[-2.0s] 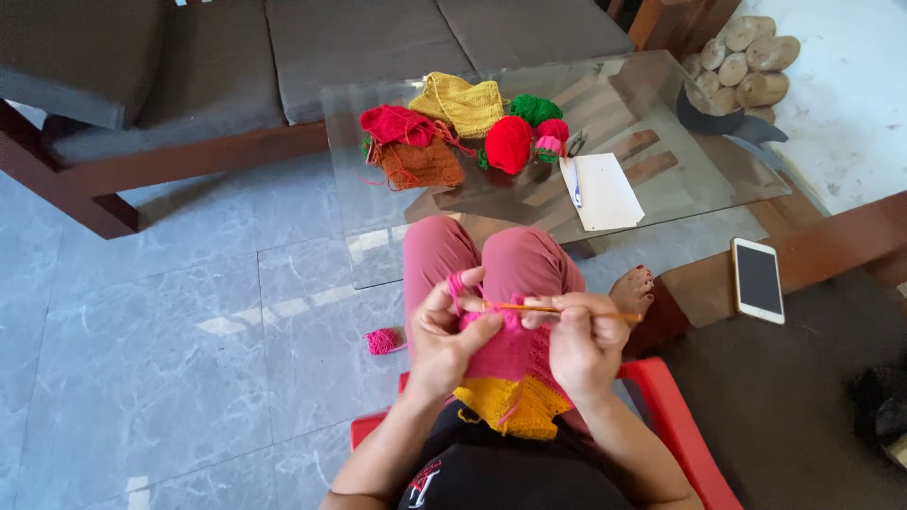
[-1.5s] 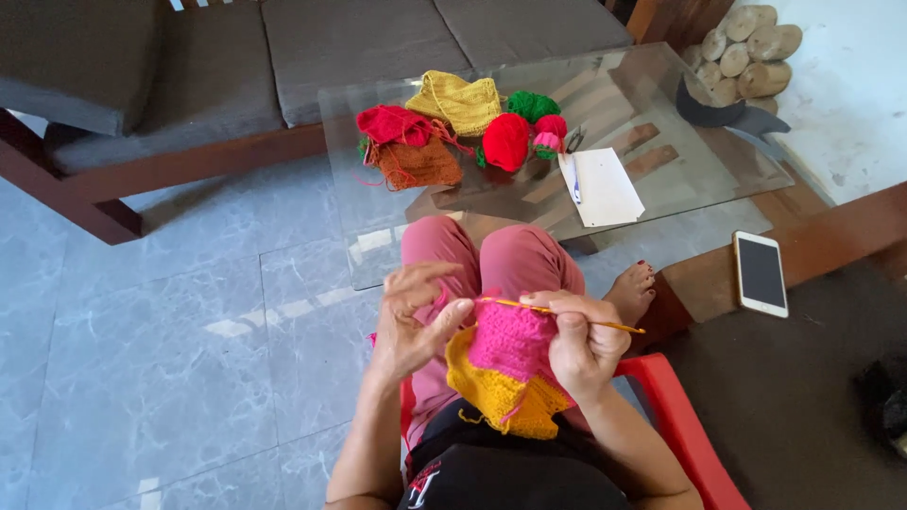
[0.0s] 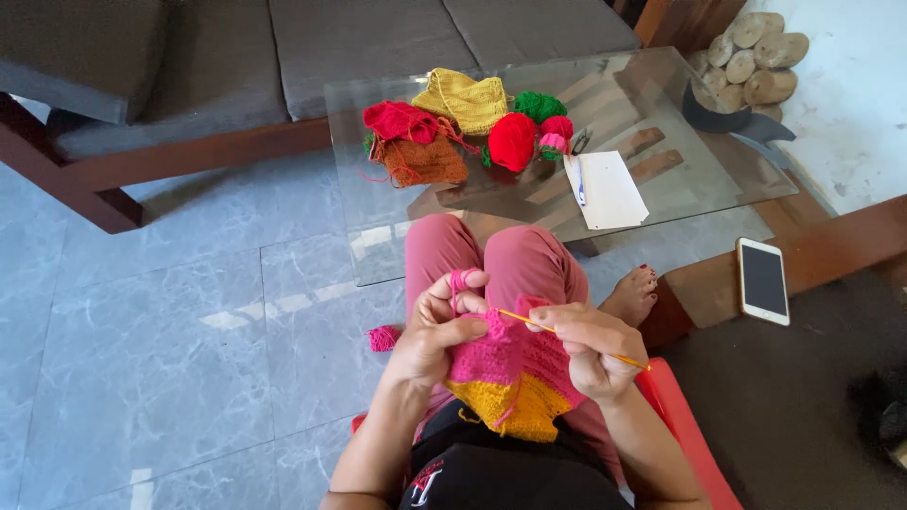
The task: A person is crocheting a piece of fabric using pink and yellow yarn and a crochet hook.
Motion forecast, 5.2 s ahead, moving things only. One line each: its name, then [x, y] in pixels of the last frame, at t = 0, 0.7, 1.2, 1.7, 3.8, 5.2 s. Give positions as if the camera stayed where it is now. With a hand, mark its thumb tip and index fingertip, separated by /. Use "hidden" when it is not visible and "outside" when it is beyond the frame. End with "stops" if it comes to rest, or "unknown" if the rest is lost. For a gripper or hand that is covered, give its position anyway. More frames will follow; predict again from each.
orange crochet hook: [572, 339] [565, 354] [562, 353] [570, 338] [556, 334] [555, 347]
left hand: [490, 325]/[484, 276] [475, 336]/[484, 292] [475, 330]/[476, 294] [476, 327]/[468, 302] [521, 338]/[461, 240] [501, 334]/[472, 252]
right hand: [570, 341]/[554, 332] [551, 365]/[536, 351] [553, 364]/[539, 354] [558, 338]/[539, 330] [552, 340]/[546, 331] [556, 360]/[540, 347]

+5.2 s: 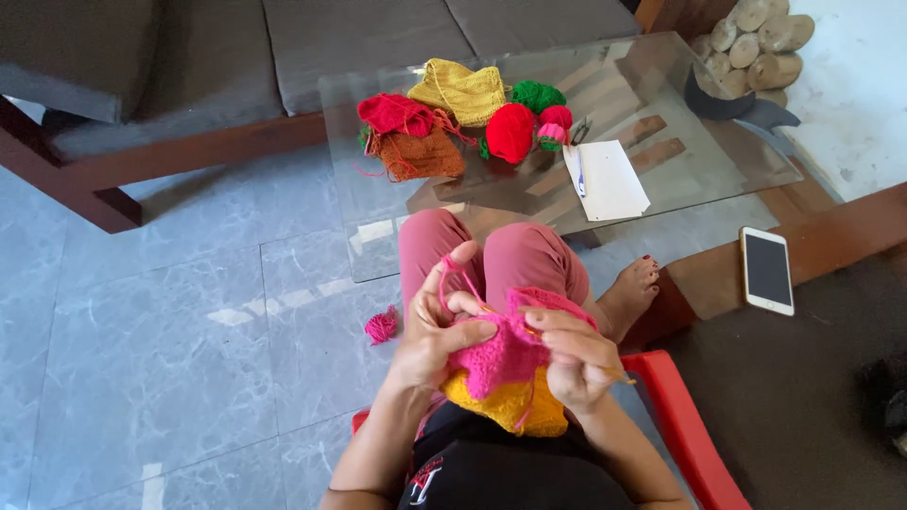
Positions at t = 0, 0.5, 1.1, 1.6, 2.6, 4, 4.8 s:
orange crochet hook: [556, 343] [558, 332] [547, 323] [529, 336] [566, 315] [577, 341] [566, 310]
left hand: [501, 330]/[471, 246] [507, 328]/[485, 263] [487, 366]/[469, 253] [514, 336]/[474, 251] [504, 324]/[494, 285] [484, 335]/[485, 274] [458, 300]/[451, 321]
right hand: [556, 356]/[541, 342] [572, 329]/[548, 321] [549, 311]/[530, 315] [519, 348]/[517, 334] [580, 310]/[557, 310] [581, 345]/[560, 334] [577, 295]/[558, 304]

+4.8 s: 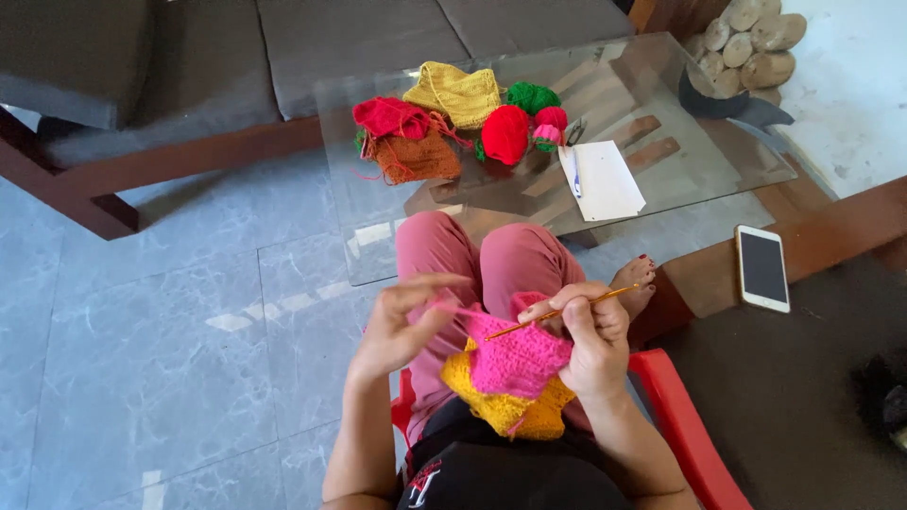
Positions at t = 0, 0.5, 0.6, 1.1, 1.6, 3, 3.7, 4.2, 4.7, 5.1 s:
orange crochet hook: [563, 310] [539, 335] [551, 326] [576, 320] [530, 362] [565, 365] [564, 314] [547, 343] [557, 344] [577, 329]
left hand: [455, 302]/[448, 323] [521, 338]/[480, 243] [522, 345]/[485, 249] [502, 330]/[484, 262] [494, 313]/[479, 270] [482, 314]/[473, 293] [464, 287]/[466, 287] [511, 328]/[471, 250] [504, 338]/[483, 262] [496, 327]/[483, 280]
right hand: [573, 295]/[555, 304] [536, 339]/[531, 330] [547, 324]/[538, 318] [595, 308]/[575, 316] [522, 366]/[524, 358] [561, 352]/[551, 342] [578, 300]/[557, 307] [541, 333]/[531, 327] [558, 350]/[541, 336] [587, 329]/[565, 325]

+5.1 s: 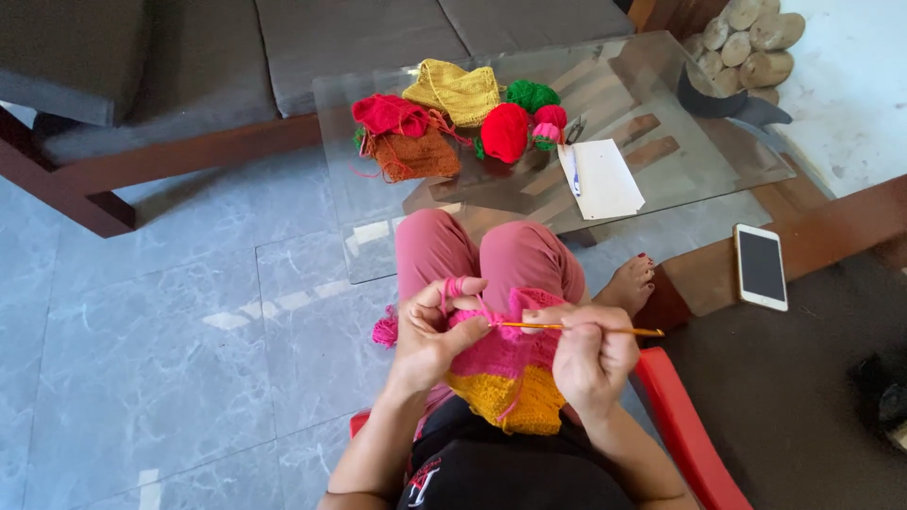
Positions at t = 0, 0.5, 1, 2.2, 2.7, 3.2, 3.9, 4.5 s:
orange crochet hook: [575, 327] [563, 311] [565, 336] [532, 363] [562, 346] [571, 352] [568, 330] [546, 325]
left hand: [494, 325]/[481, 278] [469, 304]/[455, 312] [477, 332]/[463, 333] [510, 340]/[418, 252] [493, 346]/[443, 242] [479, 353]/[462, 245] [477, 362]/[502, 272] [507, 340]/[468, 244]
right hand: [586, 327]/[563, 323] [577, 300]/[557, 309] [576, 321]/[558, 333] [516, 359]/[523, 349] [563, 351]/[548, 340] [579, 356]/[559, 344] [578, 332]/[554, 324] [540, 318]/[527, 319]

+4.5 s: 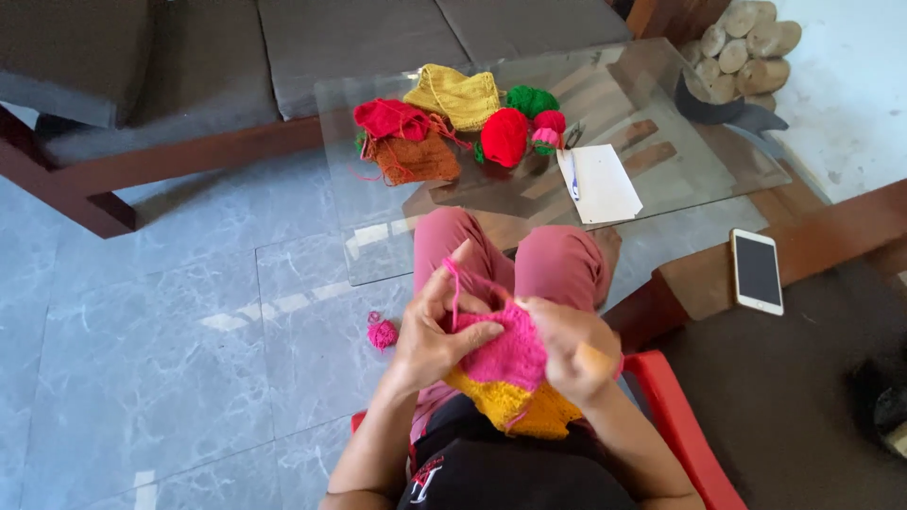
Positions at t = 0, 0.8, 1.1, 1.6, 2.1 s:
orange crochet hook: [547, 326] [573, 323] [575, 330] [521, 366] [569, 369]
pink and yellow crocheted piece: [513, 368] [516, 372] [517, 372] [492, 378] [493, 378]
left hand: [508, 340]/[471, 245] [501, 340]/[487, 267] [498, 341]/[490, 272] [491, 329]/[470, 261] [480, 331]/[472, 307]
right hand: [542, 319]/[528, 320] [590, 316]/[568, 319] [579, 323]/[560, 326] [507, 353]/[510, 353] [572, 366]/[562, 350]

